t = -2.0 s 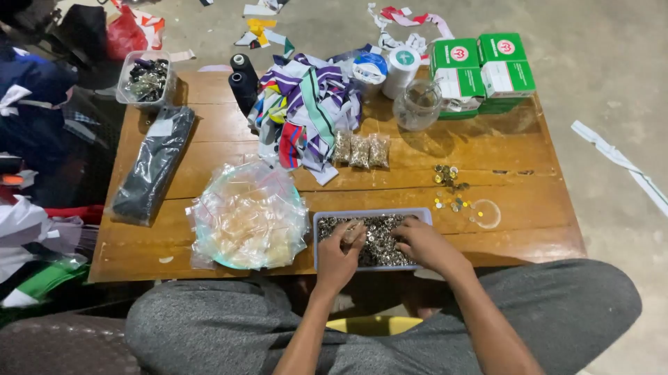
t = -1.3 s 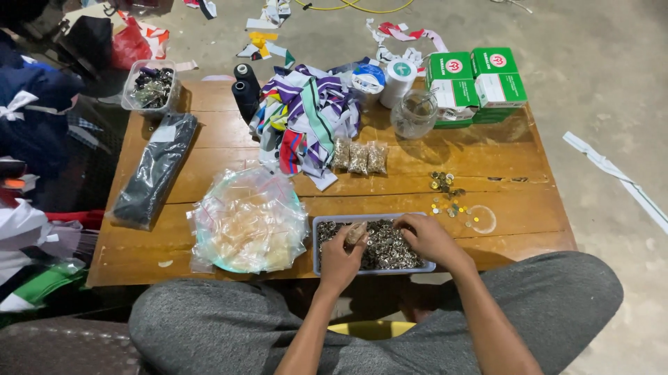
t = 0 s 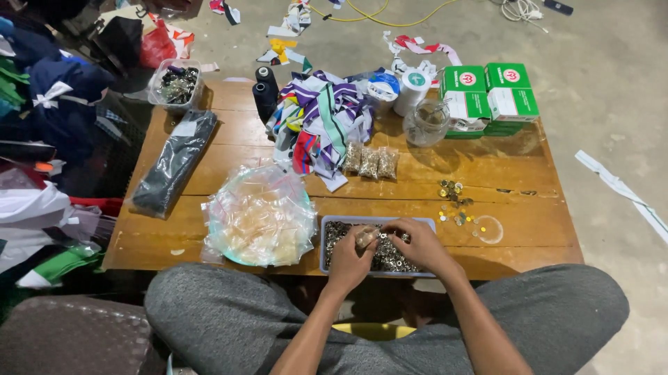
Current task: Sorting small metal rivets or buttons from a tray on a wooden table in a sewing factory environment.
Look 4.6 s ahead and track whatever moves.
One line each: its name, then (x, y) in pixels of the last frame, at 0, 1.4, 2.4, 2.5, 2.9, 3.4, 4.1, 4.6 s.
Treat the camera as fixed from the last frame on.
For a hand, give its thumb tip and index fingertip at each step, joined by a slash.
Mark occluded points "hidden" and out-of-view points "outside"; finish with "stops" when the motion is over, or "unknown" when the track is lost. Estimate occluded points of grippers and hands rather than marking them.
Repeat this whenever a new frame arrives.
left hand: (377, 239)/(371, 231) (374, 245)/(367, 225) (375, 241)/(372, 225) (378, 242)/(375, 225) (378, 240)/(374, 224) (392, 244)/(379, 237) (387, 248)/(381, 237) (375, 238)/(371, 230)
right hand: (390, 238)/(383, 229) (408, 231)/(400, 225) (401, 244)/(399, 240) (400, 242)/(400, 242) (399, 242)/(396, 242) (393, 227)/(393, 227) (388, 245)/(386, 235) (392, 244)/(386, 238)

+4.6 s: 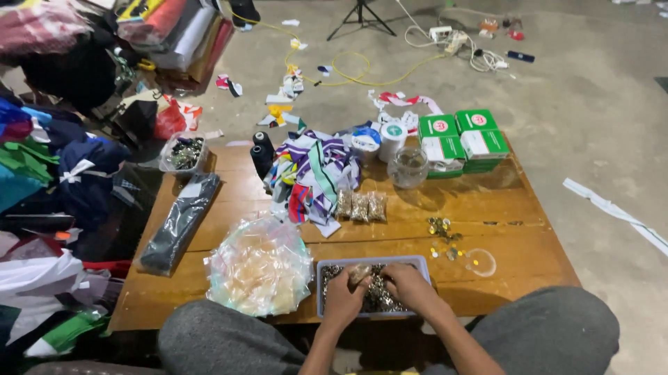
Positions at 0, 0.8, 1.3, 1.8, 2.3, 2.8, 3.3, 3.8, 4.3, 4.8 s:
right hand: (388, 283)/(382, 278) (380, 282)/(381, 281) (377, 273)/(378, 275) (379, 280)/(379, 264) (386, 278)/(380, 271) (387, 267)/(379, 265) (388, 287)/(383, 275) stops

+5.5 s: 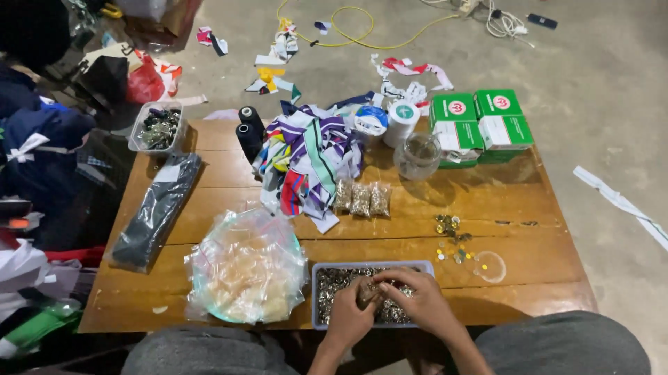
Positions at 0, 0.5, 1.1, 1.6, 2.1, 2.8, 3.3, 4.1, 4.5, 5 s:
small clear plastic bag of metal rivets: (366, 293) (362, 280) (350, 280) (346, 283) (348, 281) (349, 286) (360, 285) (362, 286) (365, 291) (374, 297)
left hand: (386, 292)/(380, 293) (372, 274)/(372, 266) (364, 273)/(362, 271) (360, 278)/(357, 272) (360, 273)/(363, 276) (358, 279)/(360, 277) (368, 278)/(371, 279) (371, 278)/(372, 281) (377, 289)/(373, 286) (387, 301)/(377, 285)
right hand: (381, 288)/(374, 278) (389, 304)/(375, 281) (365, 285)/(370, 283) (374, 284)/(393, 298) (391, 265)/(388, 289) (396, 278)/(391, 278) (381, 278)/(384, 277) (395, 301)/(390, 289) (397, 301)/(397, 294) (387, 297)/(386, 292)

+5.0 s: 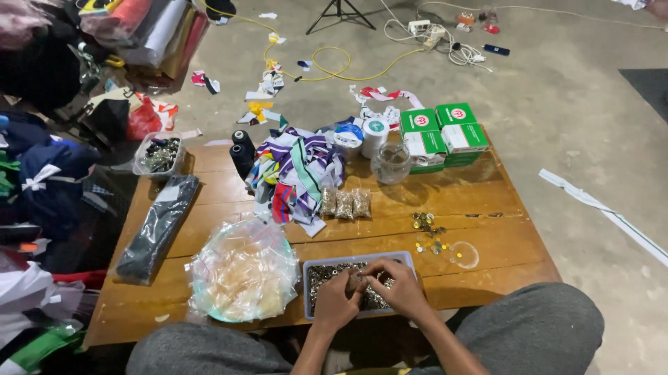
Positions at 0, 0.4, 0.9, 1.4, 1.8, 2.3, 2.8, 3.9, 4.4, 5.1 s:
small clear plastic bag of metal rivets: (356, 282) (352, 282) (347, 273) (349, 275) (342, 274) (338, 274) (337, 271) (350, 278) (357, 280) (343, 271)
left hand: (368, 283)/(359, 272) (362, 285)/(360, 275) (355, 270)/(353, 262) (366, 283)/(355, 260) (358, 277)/(348, 265) (353, 276)/(347, 266) (352, 271)/(347, 265) (364, 284)/(355, 275) (365, 290)/(362, 270) (351, 270)/(345, 259)
right hand: (367, 279)/(365, 275) (361, 282)/(352, 274) (369, 283)/(365, 274) (371, 281)/(367, 271) (382, 282)/(369, 275) (377, 283)/(368, 275) (372, 284)/(363, 286) (375, 275)/(369, 266) (368, 275)/(363, 265) (369, 282)/(368, 273)

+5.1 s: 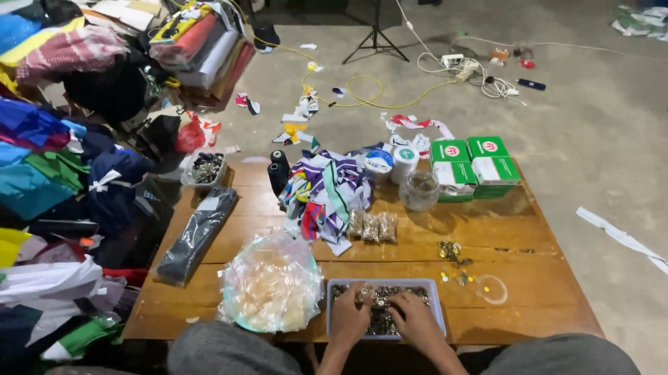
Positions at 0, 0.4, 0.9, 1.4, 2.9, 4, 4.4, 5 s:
left hand: (372, 295)/(367, 283) (373, 300)/(369, 296) (372, 299)/(367, 290) (377, 298)/(367, 292) (376, 299)/(371, 292) (374, 296)/(368, 296) (374, 298)/(370, 297) (380, 305)/(373, 300)
right hand: (389, 309)/(388, 300) (395, 311)/(390, 301) (389, 306)/(391, 298) (398, 310)/(391, 298) (400, 306)/(393, 298) (402, 301)/(395, 292) (394, 296)/(389, 291) (391, 305)/(391, 294)

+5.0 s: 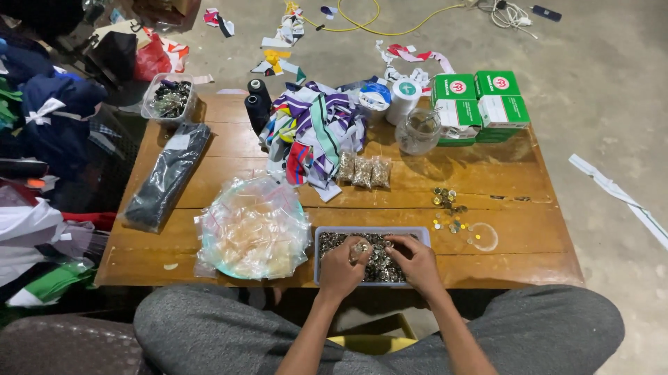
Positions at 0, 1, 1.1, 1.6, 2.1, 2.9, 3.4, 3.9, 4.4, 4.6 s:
left hand: (372, 250)/(365, 245) (371, 254)/(366, 246) (370, 255)/(366, 246) (383, 260)/(371, 248) (369, 247)/(364, 249) (377, 250)/(365, 236) (374, 255)/(369, 244) (376, 248)/(373, 242) (366, 243)/(362, 238) (365, 242)/(362, 238)
right hand: (384, 250)/(384, 239) (380, 256)/(380, 245) (381, 256)/(379, 244) (383, 255)/(379, 243) (380, 267)/(371, 256) (380, 259)/(377, 255) (386, 243)/(385, 238) (401, 237)/(396, 235) (391, 250)/(385, 245) (400, 251)/(388, 245)

